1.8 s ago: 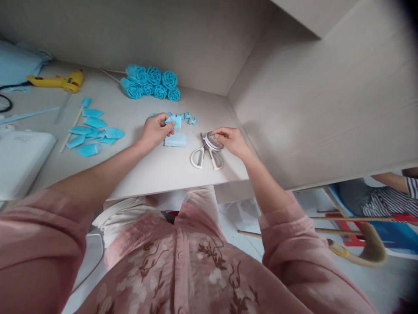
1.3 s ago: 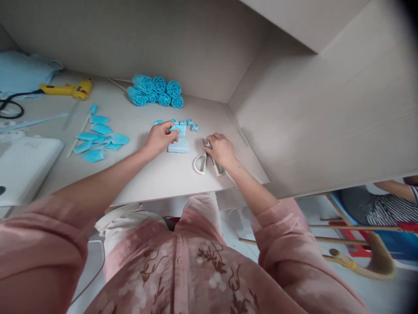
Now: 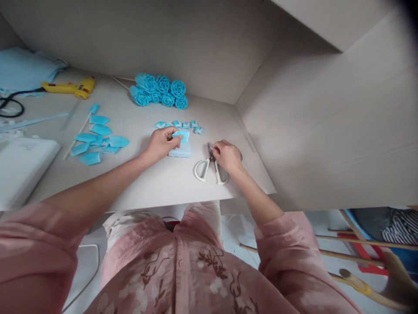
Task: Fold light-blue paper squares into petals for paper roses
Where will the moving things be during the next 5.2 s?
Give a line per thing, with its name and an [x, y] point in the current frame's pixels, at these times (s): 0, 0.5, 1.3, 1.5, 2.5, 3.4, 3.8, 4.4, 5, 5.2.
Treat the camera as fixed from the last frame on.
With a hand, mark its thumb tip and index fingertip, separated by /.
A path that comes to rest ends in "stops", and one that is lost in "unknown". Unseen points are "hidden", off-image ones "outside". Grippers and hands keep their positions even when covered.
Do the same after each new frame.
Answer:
light-blue paper petal: [182, 137] [185, 137] [182, 137] [182, 138] [187, 140] [190, 143] [185, 139] [184, 140] [182, 135] [185, 139]
left hand: [183, 137]/[178, 141] [185, 138]/[181, 142] [186, 137]/[180, 140] [185, 138]/[181, 141] [188, 139]/[186, 141] [188, 143]/[191, 143] [188, 139]/[184, 143] [186, 140]/[183, 143] [186, 136]/[183, 140] [189, 140]/[184, 143]
right hand: [215, 148]/[213, 151] [216, 142]/[214, 145] [194, 130]/[191, 133] [195, 132]/[191, 134] [197, 131]/[195, 133] [192, 134]/[191, 136] [197, 132]/[194, 134] [193, 137]/[189, 139] [188, 139]/[184, 140] [194, 134]/[190, 129]

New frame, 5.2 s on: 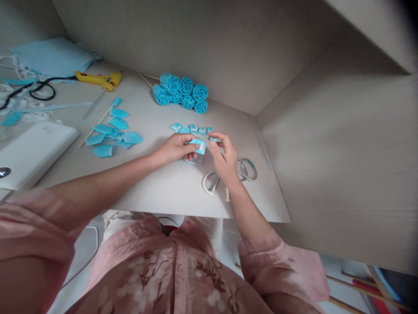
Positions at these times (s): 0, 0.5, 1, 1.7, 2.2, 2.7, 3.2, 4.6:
right hand: [210, 143]/[206, 136] [201, 147]/[203, 132] [205, 144]/[205, 131] [233, 139]/[229, 135] [226, 158]/[223, 157] [229, 152]/[226, 153] [205, 142]/[205, 128] [208, 144]/[203, 145]

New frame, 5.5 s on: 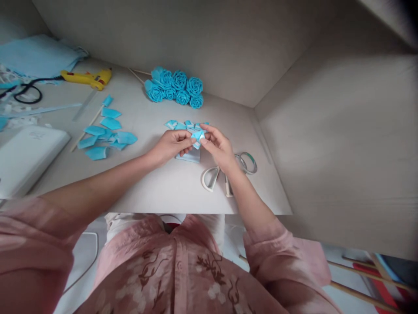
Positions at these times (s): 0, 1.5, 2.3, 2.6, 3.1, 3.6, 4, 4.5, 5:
light-blue paper petal: [198, 137] [201, 143] [201, 143] [199, 139] [177, 110] [172, 122] stops
left hand: [199, 141]/[191, 147] [198, 144]/[192, 148] [200, 149]/[190, 150] [198, 144]/[188, 146] [176, 117]/[173, 116] [166, 124]/[173, 117] [176, 129]/[183, 123] [187, 136]/[193, 134] [189, 137]/[196, 136]
right hand: [202, 139]/[199, 126] [213, 128]/[203, 126] [196, 142]/[196, 127] [208, 131]/[203, 124] [214, 128]/[209, 122] [203, 138]/[200, 136] [201, 142]/[202, 147] [242, 127]/[236, 125] [250, 173]/[248, 171]

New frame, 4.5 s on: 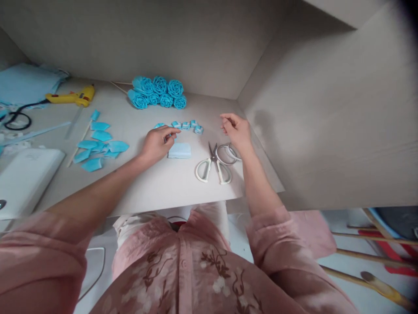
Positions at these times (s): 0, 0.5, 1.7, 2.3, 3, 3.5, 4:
white-handled scissors: [213, 166] [213, 166] [209, 163] [207, 162] [231, 149] [237, 146] [238, 154]
white tape roll with green core: [234, 153] [236, 151] [184, 125] [179, 125] [182, 131] [178, 134] [194, 127]
left hand: [175, 136]/[181, 133] [177, 136]/[184, 134] [182, 132]/[183, 140] [180, 125]/[178, 141] [176, 123]/[174, 145] [164, 111]/[173, 147] [188, 128]/[191, 130]
right hand: [224, 119]/[219, 118] [240, 160]/[238, 159] [203, 172]/[215, 150] [204, 170]/[209, 150] [228, 150]/[226, 135] [240, 145]/[228, 136] [237, 158]/[244, 141]

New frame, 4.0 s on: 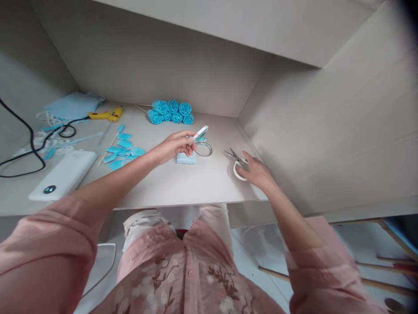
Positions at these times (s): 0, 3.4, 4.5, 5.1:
white-handled scissors: [239, 163] [246, 173] [241, 167] [221, 178]
white tape roll with green core: [201, 134] [12, 170] [102, 165] [170, 152]
left hand: [195, 136]/[198, 139] outside [96, 174]/[92, 177] [161, 154]/[167, 160]
right hand: [238, 167]/[245, 152] [213, 155]/[210, 150] [244, 171]/[245, 161] [222, 184]/[206, 173]

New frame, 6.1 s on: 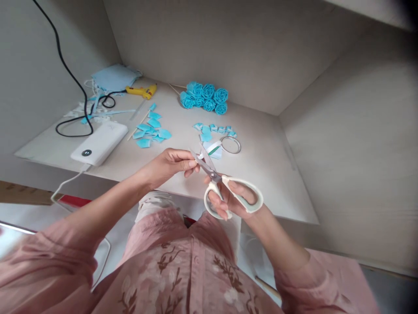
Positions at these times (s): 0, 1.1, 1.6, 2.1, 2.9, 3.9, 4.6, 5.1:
white-handled scissors: [223, 185] [194, 212] [244, 170] [239, 176] [270, 165] [282, 174] stops
white tape roll with green core: [210, 150] [190, 145] [54, 135] [62, 137] stops
left hand: [200, 164]/[199, 172] [176, 149]/[177, 153] [61, 146]/[55, 135] [206, 149]/[208, 148] [218, 160]/[212, 163] [213, 162]/[211, 164] [202, 138]/[202, 141] [205, 127]/[204, 131]
right hand: [228, 179]/[203, 185] [189, 216]/[181, 195] [242, 172]/[229, 163] [239, 176]/[222, 168] [261, 164]/[257, 158] [215, 161]/[214, 163] [228, 123]/[225, 127] [225, 131]/[225, 122]

